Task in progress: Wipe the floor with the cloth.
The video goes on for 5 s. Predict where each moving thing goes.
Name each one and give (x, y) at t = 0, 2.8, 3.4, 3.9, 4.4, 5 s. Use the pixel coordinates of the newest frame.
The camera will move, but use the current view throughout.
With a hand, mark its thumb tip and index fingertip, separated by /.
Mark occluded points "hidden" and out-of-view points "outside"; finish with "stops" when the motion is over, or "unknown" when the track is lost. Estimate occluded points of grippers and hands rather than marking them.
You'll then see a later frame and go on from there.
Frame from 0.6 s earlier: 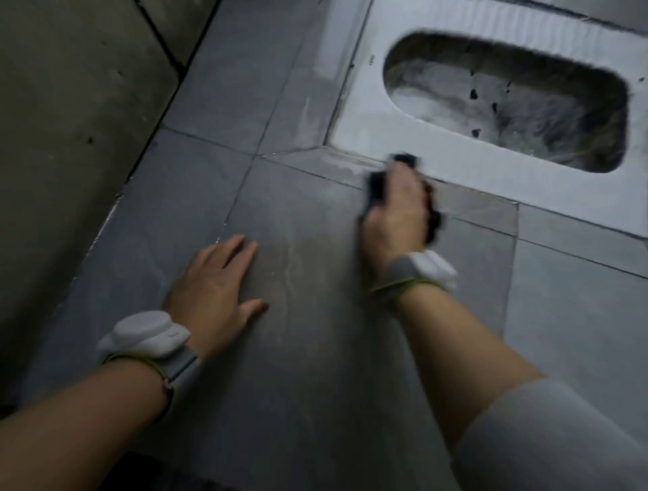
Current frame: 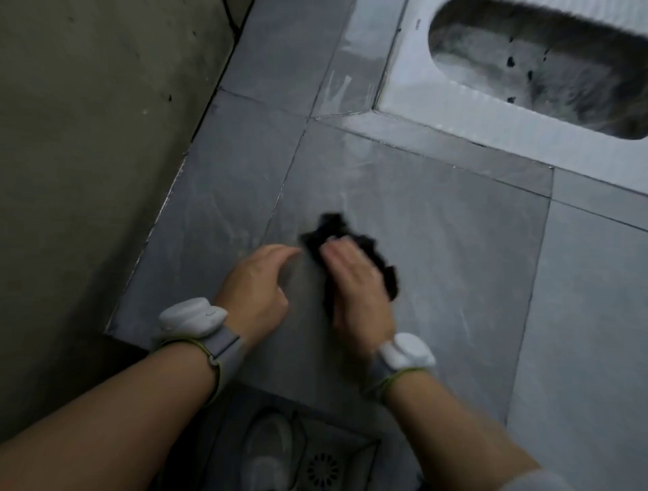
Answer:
dark cleaning cloth: (351, 258) hidden hidden hidden outside (374, 256)

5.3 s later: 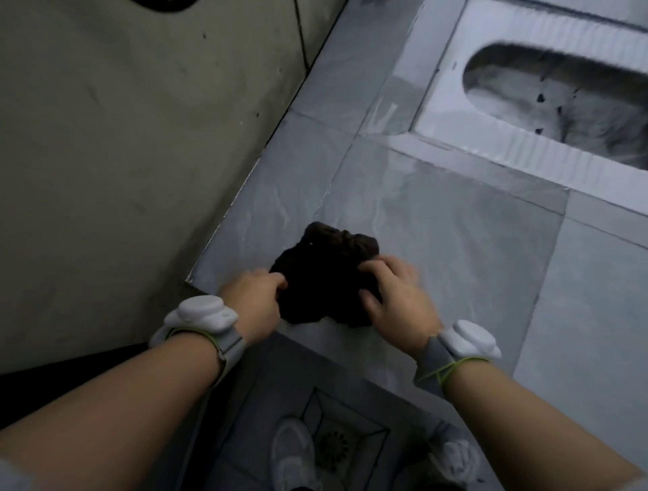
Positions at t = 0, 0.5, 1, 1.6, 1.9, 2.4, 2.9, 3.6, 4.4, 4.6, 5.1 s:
dark cleaning cloth: (324, 275) (290, 277) (238, 249) (393, 295) (389, 257) (425, 258) (435, 182) (465, 181) (339, 138) (283, 210) (505, 236)
left hand: (271, 296)/(289, 280) (231, 290)/(245, 271) (197, 287)/(199, 253) (301, 320)/(316, 290) (315, 279)/(328, 248) (377, 238)/(383, 208) (418, 245)/(412, 198) (418, 245)/(412, 196) (299, 232)/(277, 195) (254, 229)/(247, 203) (417, 225)/(428, 218)
right hand: (362, 294)/(360, 272) (271, 304)/(276, 269) (223, 292)/(226, 263) (375, 310)/(379, 302) (414, 244)/(410, 222) (426, 268)/(419, 237) (427, 198)/(421, 172) (469, 190)/(458, 175) (344, 143)/(347, 122) (284, 225)/(271, 201) (508, 226)/(497, 212)

